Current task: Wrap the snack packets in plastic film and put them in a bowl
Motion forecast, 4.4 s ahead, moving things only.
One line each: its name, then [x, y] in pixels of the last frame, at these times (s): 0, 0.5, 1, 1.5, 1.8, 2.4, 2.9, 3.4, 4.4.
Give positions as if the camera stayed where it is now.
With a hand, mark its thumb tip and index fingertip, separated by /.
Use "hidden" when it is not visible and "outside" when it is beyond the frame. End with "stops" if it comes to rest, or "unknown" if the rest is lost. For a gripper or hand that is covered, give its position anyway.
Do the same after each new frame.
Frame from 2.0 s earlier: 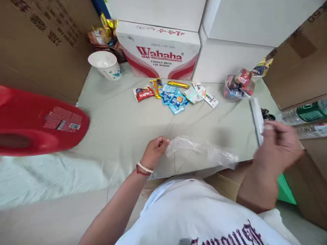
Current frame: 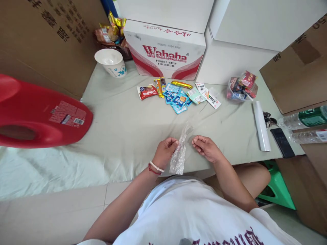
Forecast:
clear plastic film sheet: [179, 152] [182, 146] [184, 144] [185, 143] [184, 142] [182, 146] [182, 148] [183, 148] [182, 133]
left hand: [181, 142]/[179, 146] [170, 137]/[168, 141] [179, 142]/[185, 135] [175, 140]/[180, 134] [170, 132]/[172, 131] [171, 136]/[172, 137] [174, 134]/[177, 136] [175, 133]/[172, 130] [158, 129]/[154, 130]
right hand: [191, 140]/[192, 144] [196, 138]/[199, 143] [194, 140]/[196, 146] [199, 134]/[198, 137] [197, 132]/[195, 134] [180, 124]/[183, 128] [182, 123]/[182, 128] [178, 130]/[178, 133] [208, 128]/[211, 130]

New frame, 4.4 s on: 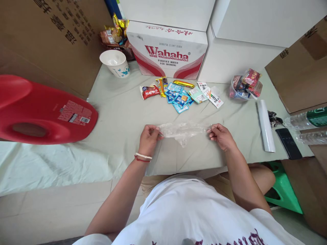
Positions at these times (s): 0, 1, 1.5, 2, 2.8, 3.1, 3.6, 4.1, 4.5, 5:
clear plastic film sheet: [183, 132] [186, 133] [183, 141] stops
pale green snack packet: [198, 95] [198, 95] [198, 95] [198, 95] [198, 95] [198, 92] [174, 137] stops
blue snack packet: [175, 88] [175, 88] [175, 88] [175, 88] [175, 88] [175, 88] [175, 88] [171, 84] [176, 130] [181, 138]
left hand: [160, 128]/[156, 129] [162, 146]/[166, 148] [164, 144]/[162, 145] [178, 143]/[183, 137] [174, 151]/[168, 129] stops
right hand: [210, 127]/[212, 130] [212, 138]/[208, 138] [209, 140]/[199, 141] [168, 161]/[164, 152] [202, 99]/[201, 94] [201, 99]/[200, 97] [184, 118]/[185, 120] [178, 86]/[177, 86] [181, 122]/[176, 123] [174, 146]/[170, 131]

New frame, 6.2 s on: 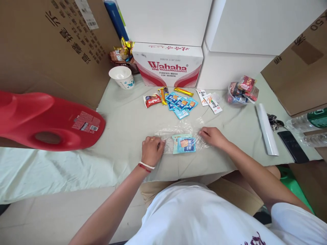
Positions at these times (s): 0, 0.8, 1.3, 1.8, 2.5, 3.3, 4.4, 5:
clear plastic film sheet: [183, 141] [176, 142] [184, 139] [186, 140] [180, 139] [195, 131] [248, 90] [250, 88]
pale green snack packet: [177, 144] [177, 144] [177, 137] [179, 137] [175, 136] [194, 132] [249, 88] [250, 86]
blue snack packet: [187, 144] [187, 144] [185, 142] [187, 142] [182, 141] hidden [243, 95] [244, 92]
left hand: [164, 141]/[162, 148] [163, 138]/[161, 138] [179, 142]/[183, 141] [184, 146]/[187, 142] [175, 144]/[181, 139] [167, 147]/[161, 139] [186, 130]/[192, 129] [235, 93]/[233, 95]
right hand: [200, 133]/[203, 138] [181, 137]/[179, 139] [186, 152]/[178, 151] [193, 136]/[193, 137] [180, 133]/[180, 134] [203, 135]/[199, 128] [244, 100]/[242, 94] [244, 97]/[243, 92]

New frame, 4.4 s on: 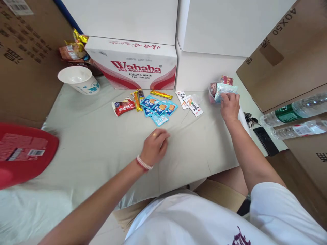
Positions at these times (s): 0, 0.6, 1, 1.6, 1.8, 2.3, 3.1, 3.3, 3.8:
clear plastic film sheet: [225, 92] [227, 89] [222, 91] [220, 107] [218, 109] [229, 89] [222, 96] stops
pale green snack packet: [225, 89] [227, 87] [222, 88] [219, 108] [217, 112] [230, 88] [222, 96] stops
white paper bowl: [79, 80] [79, 80] [79, 80] [79, 80] [79, 80] [79, 80] [79, 80] [79, 80] [93, 83]
left hand: [164, 140]/[171, 138] [214, 94]/[212, 96] [213, 95]/[211, 95] [221, 99]/[218, 107] [219, 111]/[212, 110] [210, 97]/[210, 95] [188, 111]/[188, 107] [123, 110]/[126, 108] [98, 96]/[102, 101]
right hand: [223, 101]/[220, 95] [222, 98]/[221, 93] [222, 90]/[227, 87] [221, 109]/[218, 108] [220, 117]/[216, 112] [228, 94]/[228, 90] [217, 106]/[231, 87] unknown

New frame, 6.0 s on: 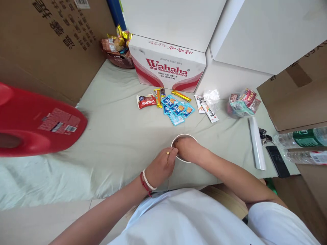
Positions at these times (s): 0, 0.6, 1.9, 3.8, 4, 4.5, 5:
white paper bowl: [184, 148] [188, 148] [266, 88] hidden hidden hidden hidden
small clear plastic bag: [199, 122] [215, 104] [215, 106] stops
large pink translucent bowl: [119, 56] [119, 56] [119, 56] [119, 56] [119, 56] [123, 56] [113, 83]
heap of assorted snack packets: [117, 42] [117, 42] [117, 42] [117, 42] [117, 42] [119, 42] [111, 72]
left hand: [172, 158]/[181, 153] [173, 160]/[184, 160] [139, 177]/[136, 165] unknown
right hand: [179, 150]/[177, 149] [220, 107]/[220, 105] [274, 98]/[270, 97] [248, 103]/[247, 102] [219, 138]/[216, 132] [210, 158]/[208, 147] [211, 156]/[209, 149]

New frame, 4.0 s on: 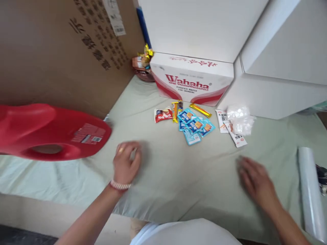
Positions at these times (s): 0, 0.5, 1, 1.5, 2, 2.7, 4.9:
large pink translucent bowl: [144, 71] [148, 70] [136, 97] [181, 136] [200, 111] [227, 185] [301, 133]
heap of assorted snack packets: [143, 59] [145, 58] [134, 88] [185, 127] [195, 115] [193, 121] [193, 121]
left hand: [139, 149]/[142, 145] [151, 75]/[152, 75] [140, 110]/[137, 108] [167, 159]/[159, 153] [182, 123]/[183, 130] unknown
right hand: [246, 170]/[242, 161] [231, 194]/[229, 180] [232, 192]/[230, 181] [232, 192]/[230, 181] [234, 193]/[229, 183] outside/[269, 228] outside

